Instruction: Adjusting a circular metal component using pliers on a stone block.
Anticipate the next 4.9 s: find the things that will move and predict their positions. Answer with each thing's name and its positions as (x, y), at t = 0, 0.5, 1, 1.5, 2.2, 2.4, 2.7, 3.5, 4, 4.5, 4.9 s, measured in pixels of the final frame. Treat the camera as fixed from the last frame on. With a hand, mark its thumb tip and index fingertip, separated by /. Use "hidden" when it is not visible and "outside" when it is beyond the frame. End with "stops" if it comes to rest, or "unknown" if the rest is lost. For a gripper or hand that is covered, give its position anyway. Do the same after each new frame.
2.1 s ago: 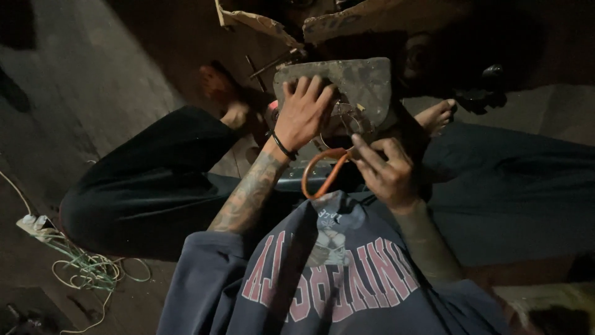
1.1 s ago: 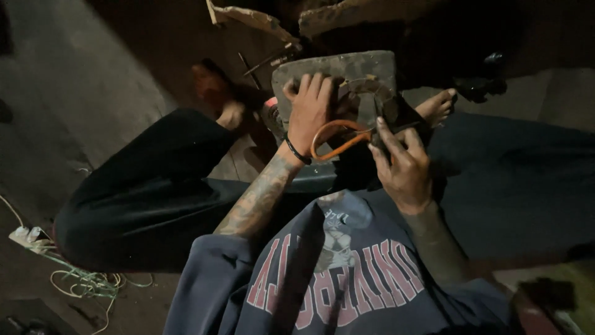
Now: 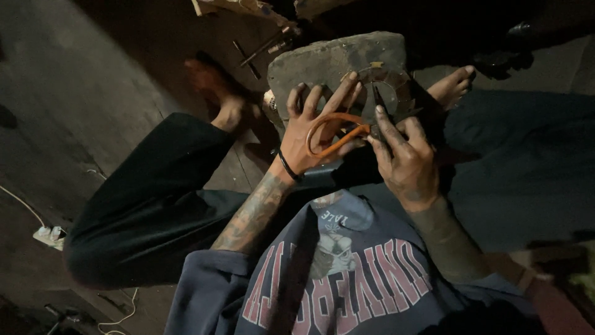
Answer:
orange-handled metal shears: (372, 129) (370, 128) (371, 124) (371, 123) (376, 122) (382, 125) (379, 126) (385, 127) (386, 127) (380, 128) (378, 129)
left hand: (365, 144)/(360, 86) (366, 137)/(364, 84) (369, 136)/(363, 85) (368, 133)/(361, 85) (369, 137)/(366, 91) (366, 135)/(372, 99) (364, 134)/(374, 102) (361, 129)/(374, 103) (365, 128)/(357, 83) (362, 133)/(360, 85) (359, 138)/(359, 84)
right hand: (369, 138)/(375, 108) (368, 137)/(374, 106) (367, 137)/(374, 104) (369, 134)/(374, 104) (367, 133)/(378, 102) (366, 133)/(384, 103) (370, 133)/(383, 104) (356, 143)/(384, 100) (368, 137)/(386, 98) (371, 146)/(376, 100) (371, 145)/(372, 98)

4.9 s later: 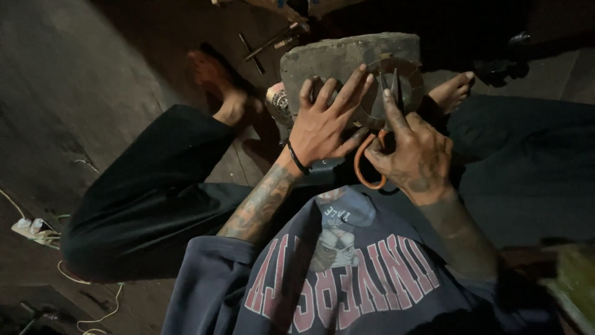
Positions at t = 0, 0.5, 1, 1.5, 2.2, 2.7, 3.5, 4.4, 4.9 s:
right hand: (380, 139)/(383, 92) (386, 140)/(387, 90) (403, 122)/(400, 95) (391, 111)/(391, 87) (393, 111)/(395, 88) (388, 108)/(392, 88) (385, 106)/(388, 85) stops

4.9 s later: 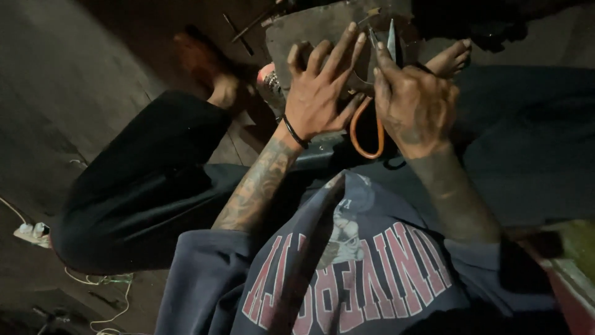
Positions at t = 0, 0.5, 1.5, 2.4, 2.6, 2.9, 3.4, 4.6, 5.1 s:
orange-handled metal shears: (377, 86) (377, 79) (393, 79) (392, 68) (390, 70) (390, 74) (384, 66) (419, 67) (409, 70)
circular metal ring plate: (381, 50) (381, 44) (386, 47) (396, 28) (395, 29) (394, 41) stops
left hand: (368, 92)/(360, 35) (367, 88)/(361, 33) (369, 90)/(363, 33) (374, 76)/(375, 16) (374, 75)/(373, 16) (375, 86)/(371, 26) (375, 84)/(369, 28) (374, 93)/(379, 14) (372, 101)/(366, 15)
right hand: (383, 69)/(382, 45) (382, 60)/(384, 38) (399, 61)/(396, 34) (396, 56)/(388, 34) (396, 59)/(388, 31) (396, 59)/(396, 30) (391, 50)/(391, 25) (423, 55)/(430, 23) (414, 57)/(418, 25)

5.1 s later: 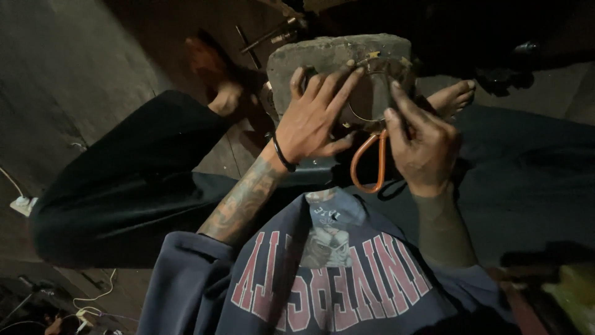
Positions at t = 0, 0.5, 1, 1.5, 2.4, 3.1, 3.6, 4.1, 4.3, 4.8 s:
orange-handled metal shears: (388, 121) (376, 121) (374, 120) (373, 119) (369, 116) (379, 127) (381, 124) (379, 122) (377, 117) (370, 107)
left hand: (355, 141)/(355, 69) (358, 130)/(359, 71) (357, 129)/(357, 72) (355, 129)/(356, 75) (354, 128)/(355, 76) (353, 138)/(358, 77) (355, 142)/(358, 73) (351, 140)/(355, 70) (357, 136)/(357, 71) (360, 124)/(360, 70)
right hand: (393, 111)/(397, 85) (384, 108)/(385, 86) (381, 109)/(383, 86) (378, 105)/(379, 83) (373, 100)/(376, 79) (384, 114)/(385, 89) (387, 112)/(389, 87) (385, 109)/(387, 84) (383, 105)/(383, 80) (377, 96)/(379, 72)

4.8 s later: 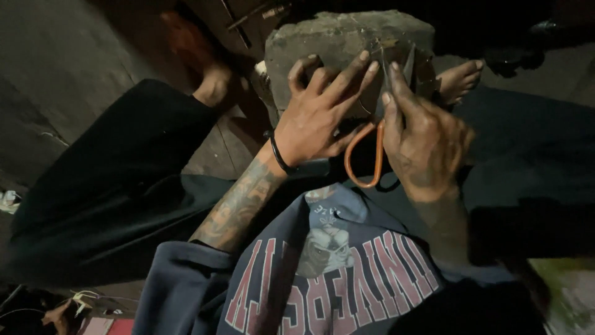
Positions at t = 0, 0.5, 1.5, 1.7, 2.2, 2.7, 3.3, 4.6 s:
orange-handled metal shears: (384, 111) (383, 115) (383, 120) (383, 117) (385, 121) (385, 122) (382, 118) (438, 150)
circular metal ring plate: (390, 86) (389, 88) (388, 89) (388, 86) (391, 87) (391, 88) (387, 90) (387, 110)
left hand: (371, 126)/(373, 67) (369, 124)/(371, 67) (370, 127)/(372, 68) (371, 127)/(373, 68) (370, 126)/(373, 67) (368, 129)/(374, 69) (371, 128)/(373, 71) (371, 145)/(370, 71)
right hand: (392, 98)/(396, 70) (392, 99)/(394, 71) (392, 108)/(394, 80) (393, 108)/(395, 82) (393, 109)/(397, 82) (393, 110)/(398, 84) (391, 107)/(396, 78) (434, 142)/(459, 106)

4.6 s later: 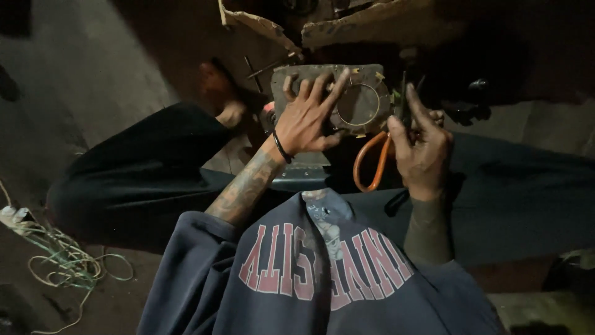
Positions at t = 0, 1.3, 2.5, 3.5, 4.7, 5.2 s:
orange-handled metal shears: (395, 126) (360, 117) (361, 120) (360, 116) (354, 119) (360, 114)
circular metal ring plate: (358, 103) (359, 86) (370, 89) stops
left hand: (346, 137)/(343, 70) (343, 131)/(343, 69) (355, 123)/(349, 78) (356, 124)/(349, 77) (354, 126)/(346, 81) (350, 124)/(347, 87)
right hand: (392, 118)/(406, 89) (364, 108)/(358, 85) (366, 111)/(365, 87) (365, 106)/(364, 83) (359, 107)/(360, 81) (366, 103)/(362, 78)

